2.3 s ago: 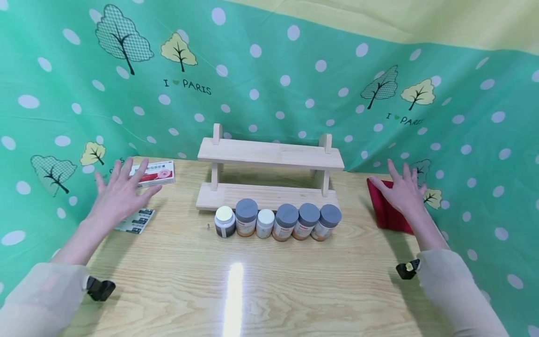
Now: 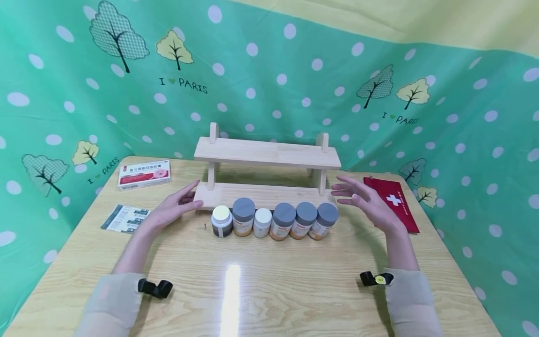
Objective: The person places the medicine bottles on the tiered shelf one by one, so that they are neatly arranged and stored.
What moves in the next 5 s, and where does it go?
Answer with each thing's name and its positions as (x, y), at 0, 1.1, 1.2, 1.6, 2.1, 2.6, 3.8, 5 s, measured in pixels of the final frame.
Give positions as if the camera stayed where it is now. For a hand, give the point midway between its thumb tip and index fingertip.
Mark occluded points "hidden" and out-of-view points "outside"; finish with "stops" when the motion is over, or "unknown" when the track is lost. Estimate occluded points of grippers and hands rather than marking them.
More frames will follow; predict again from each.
gray-capped medicine bottle with white and orange label: (323, 221) (323, 221) (324, 221) (324, 221) (326, 219) (336, 205) (310, 143) (250, 120)
right hand: (341, 188) (325, 214) (324, 214) (323, 216) (327, 213) (336, 199) (310, 131) (247, 105)

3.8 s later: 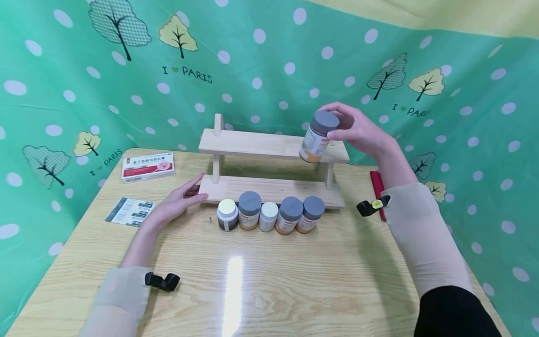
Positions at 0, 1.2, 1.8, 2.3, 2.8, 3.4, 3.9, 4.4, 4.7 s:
gray-capped medicine bottle with white and orange label: (319, 137) (257, 112) (238, 118) (236, 122) stops
right hand: (320, 124) (254, 96) (232, 102) (230, 107) (230, 109) (254, 114) (277, 132) (295, 144) (301, 154)

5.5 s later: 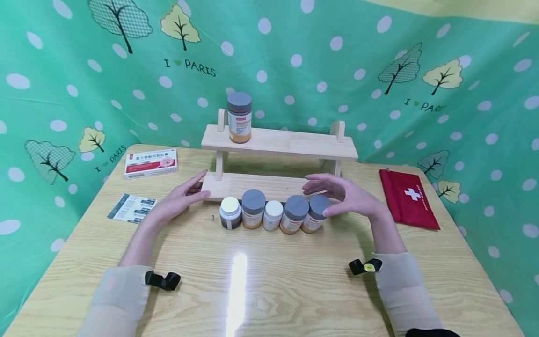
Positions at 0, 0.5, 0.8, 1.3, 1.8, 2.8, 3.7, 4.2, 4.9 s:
gray-capped medicine bottle with white and orange label: (316, 214) (316, 214) (316, 214) (316, 214) (318, 214) (329, 199) (329, 168) (318, 145) (301, 125)
right hand: (312, 195) (315, 205) (313, 207) (313, 208) (314, 209) (327, 192) (328, 155) (316, 130) (299, 107)

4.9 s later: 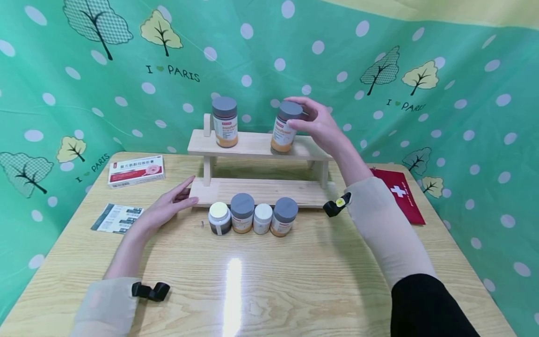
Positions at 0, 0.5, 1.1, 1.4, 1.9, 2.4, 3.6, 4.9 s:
gray-capped medicine bottle with white and orange label: (286, 127) (275, 122) (270, 125) stops
right hand: (283, 109) (271, 106) (265, 110) (265, 110) (265, 112) (266, 114) (305, 153) (283, 201)

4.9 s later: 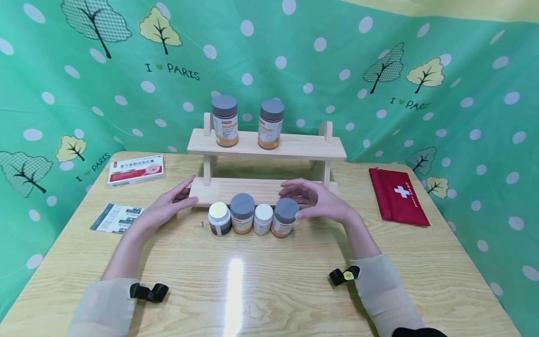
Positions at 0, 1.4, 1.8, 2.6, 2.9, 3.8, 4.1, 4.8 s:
gray-capped medicine bottle with white and orange label: (284, 217) (288, 214) (293, 207) (304, 186) (310, 176) (320, 144) (323, 133) (319, 125)
right hand: (284, 201) (283, 209) (289, 200) (303, 176) (308, 165) (322, 129) (325, 117) (320, 109)

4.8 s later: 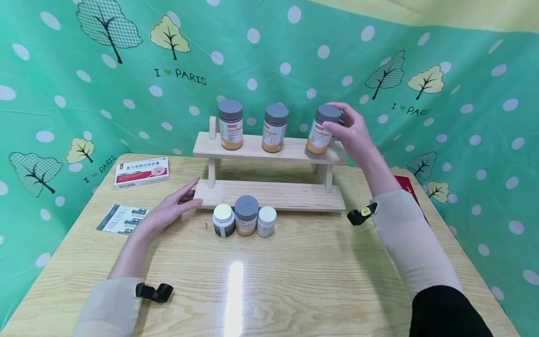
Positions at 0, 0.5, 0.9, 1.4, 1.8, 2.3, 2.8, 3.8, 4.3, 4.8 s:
right hand: (323, 113) (320, 115) (318, 116) (319, 116) (319, 117) (319, 117) (318, 117) (325, 122) (330, 140) (322, 157)

